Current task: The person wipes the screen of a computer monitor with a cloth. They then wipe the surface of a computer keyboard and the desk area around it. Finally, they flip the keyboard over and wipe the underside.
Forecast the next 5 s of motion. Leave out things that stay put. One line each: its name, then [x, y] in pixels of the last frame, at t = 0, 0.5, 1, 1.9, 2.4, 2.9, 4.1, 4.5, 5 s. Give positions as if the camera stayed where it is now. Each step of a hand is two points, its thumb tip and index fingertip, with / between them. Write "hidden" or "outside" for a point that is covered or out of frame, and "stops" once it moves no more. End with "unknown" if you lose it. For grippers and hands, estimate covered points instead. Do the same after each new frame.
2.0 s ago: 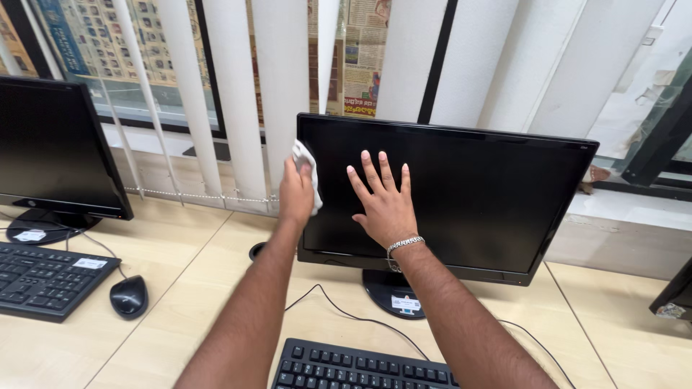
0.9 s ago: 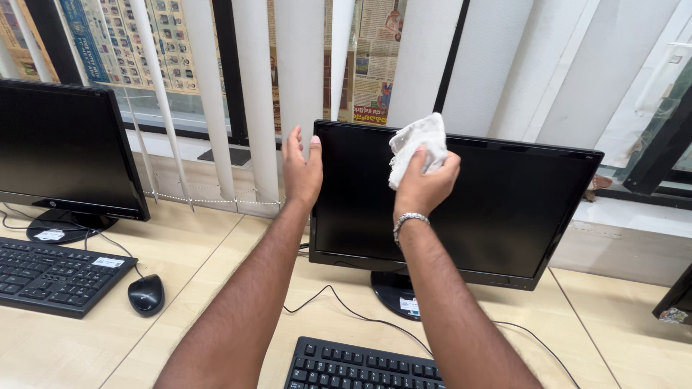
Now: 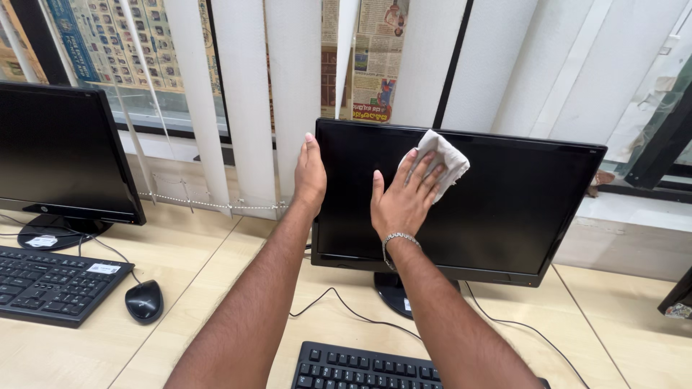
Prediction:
white-grey cloth: [436, 164] [364, 147] [384, 146] [351, 210] [361, 224] [365, 233] [494, 169] [552, 175] [554, 179]
black HP monitor: [447, 205] [448, 206] [452, 206] [450, 200] [453, 193] [438, 194] [424, 198] stops
left hand: [308, 135]/[308, 139] [307, 136]/[308, 140] [308, 140]/[313, 139] [308, 160]/[310, 162] [305, 170]/[312, 172] [299, 175]/[297, 181] [435, 138]/[424, 115] [442, 128]/[420, 123] [431, 139]/[420, 121]
right hand: [378, 170]/[417, 148] [362, 178]/[344, 156] [340, 176]/[359, 137] [343, 251]/[335, 226] [357, 262]/[345, 238] [351, 271]/[343, 242] [443, 183]/[468, 154] [493, 182]/[538, 157] [483, 183]/[534, 162]

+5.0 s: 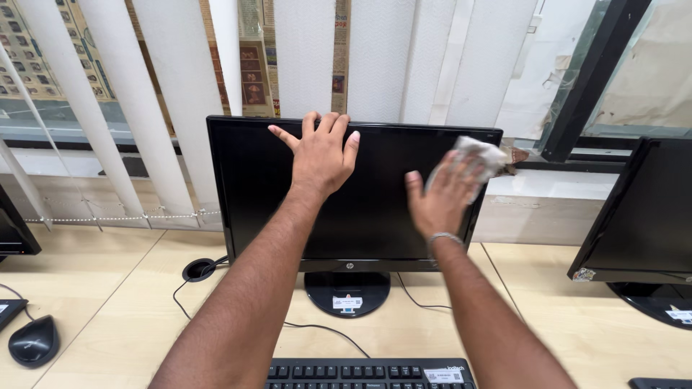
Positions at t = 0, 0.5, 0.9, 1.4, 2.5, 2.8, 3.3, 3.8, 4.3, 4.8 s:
white-grey cloth: [472, 164] [450, 167] [432, 190] [441, 212] [410, 305] [413, 295] stops
black HP monitor: [353, 197] [352, 196] [352, 194] [342, 190] [344, 177] [350, 172] [352, 178] [349, 177] [354, 180] [355, 182]
left hand: [352, 136]/[343, 119] [349, 137]/[341, 119] [352, 177]/[342, 119] [345, 248]/[343, 183] [329, 286]/[301, 259] [258, 256]/[266, 256] [217, 207]/[234, 214] [220, 209]/[235, 205] [226, 213]/[242, 208] [224, 213]/[239, 212]
right hand: [412, 174]/[457, 150] [388, 182]/[420, 151] [392, 212]/[410, 180] [401, 223]/[429, 202] [357, 287]/[374, 272] [452, 232]/[458, 237] [466, 212]/[454, 211] [467, 214]/[452, 212] [469, 218]/[456, 214] [471, 222]/[458, 217]

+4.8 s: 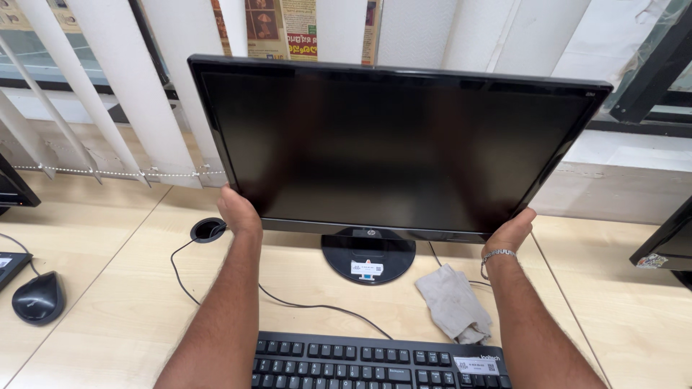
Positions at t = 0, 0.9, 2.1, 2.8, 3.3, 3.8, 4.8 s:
white-grey cloth: [454, 304] [454, 304] [454, 304] [421, 284] [359, 362] outside [168, 310]
black HP monitor: [386, 153] [386, 147] [380, 145] [355, 136] stops
black Logitech keyboard: [370, 372] [370, 372] [370, 372] [370, 372] [344, 367] outside outside
left hand: [224, 182]/[244, 181] [226, 166]/[245, 177] [222, 161]/[237, 170] [262, 235]/[244, 212] [236, 303]/[234, 280] [238, 304]/[239, 299] [126, 287]/[141, 268]
right hand: [527, 208]/[508, 200] [531, 192]/[504, 190] [529, 184]/[502, 191] [414, 269]/[432, 244] [387, 326]/[375, 319] [362, 357]/[376, 323] [211, 286]/[218, 280]

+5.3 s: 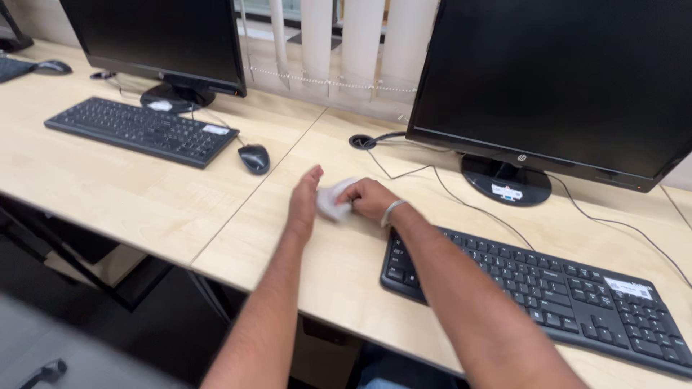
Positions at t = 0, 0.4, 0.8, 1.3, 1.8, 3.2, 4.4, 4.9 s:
white-grey cloth: [336, 201] [368, 191] [342, 216] [419, 227] [492, 215] [296, 179] [431, 228] [545, 251]
black Logitech keyboard: [535, 296] [535, 296] [535, 296] [535, 296] [529, 281] [521, 271] [521, 271] [509, 283]
left hand: [310, 177]/[319, 166] [303, 172]/[318, 165] [307, 207]/[318, 200] [349, 209]/[353, 202] [412, 207]/[405, 203] [236, 199]/[248, 193] [404, 223]/[390, 201] [441, 237]/[414, 218]
right hand: [360, 206]/[347, 202] [355, 204]/[348, 196] [352, 230]/[336, 224] [436, 213]/[420, 213] [500, 221]/[502, 226] [317, 179]/[305, 167] [457, 227]/[433, 211] [562, 262]/[558, 250]

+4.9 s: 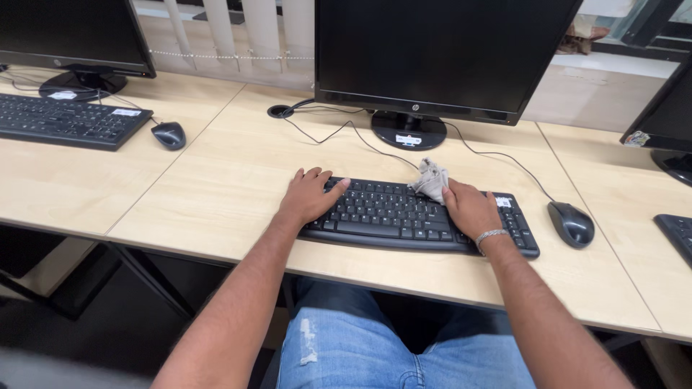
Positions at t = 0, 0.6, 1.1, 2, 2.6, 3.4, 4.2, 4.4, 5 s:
white-grey cloth: [431, 182] [433, 182] [460, 176] [460, 176] [487, 177] [519, 214] [544, 198] [513, 191] [537, 230]
black Logitech keyboard: [413, 216] [411, 218] [408, 220] [405, 213] [410, 214] [399, 211] [410, 212] [414, 211] [424, 211]
black wired mouse: [571, 224] [571, 224] [571, 224] [576, 220] [588, 228] stops
left hand: [347, 182]/[328, 173] [334, 171]/[327, 171] [337, 172]/[325, 176] [518, 207]/[498, 183] [468, 205]/[449, 172] [448, 264]/[458, 192] [459, 262]/[463, 187] [463, 262]/[465, 187] [537, 288]/[523, 213]
right hand: [445, 188]/[445, 181] [448, 191]/[449, 186] [494, 180]/[501, 168] [541, 214]/[567, 193] [507, 198]/[488, 187] [525, 226]/[516, 215] [558, 190]/[552, 186] [527, 192]/[520, 182] [542, 245]/[528, 235]

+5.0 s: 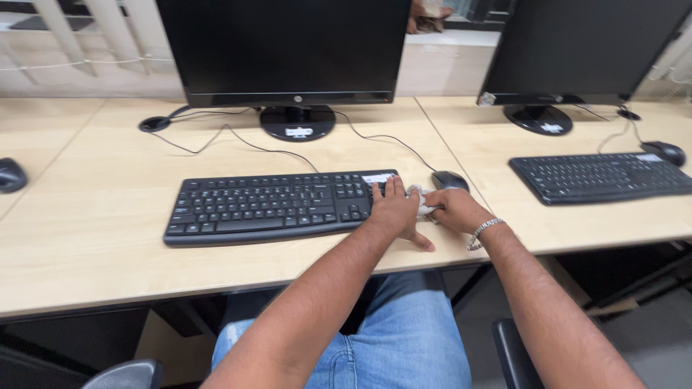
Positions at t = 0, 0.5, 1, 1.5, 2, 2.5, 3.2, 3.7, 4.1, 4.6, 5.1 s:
white-grey cloth: [423, 202] [486, 235] [392, 180] [355, 177] [361, 180] [363, 180] [471, 174] [462, 171] [344, 172] [331, 178] [337, 179]
black Logitech keyboard: [288, 205] [288, 205] [288, 205] [285, 212] [295, 213] [297, 213] [305, 211] [307, 212] [312, 216] stops
black wired mouse: [451, 185] [451, 185] [451, 185] [451, 185] [451, 185] [451, 185] [453, 190] [446, 192] [444, 198] stops
left hand: [431, 254]/[413, 189] [435, 282]/[440, 225] [360, 244]/[349, 174] [338, 245]/[328, 175] [341, 248]/[326, 179] [343, 250]/[325, 181] [413, 207]/[388, 179] [370, 192]/[351, 173] [241, 193]/[231, 189] [234, 194]/[224, 183] [231, 189]/[222, 178]
right hand: [433, 214]/[421, 208] [499, 232]/[489, 229] [407, 187]/[397, 169] [364, 190]/[362, 175] [369, 193]/[367, 177] [368, 193]/[366, 177] [448, 186]/[466, 168] [444, 180]/[457, 163] [348, 184]/[346, 170] [335, 188]/[336, 176] [341, 188]/[342, 177]

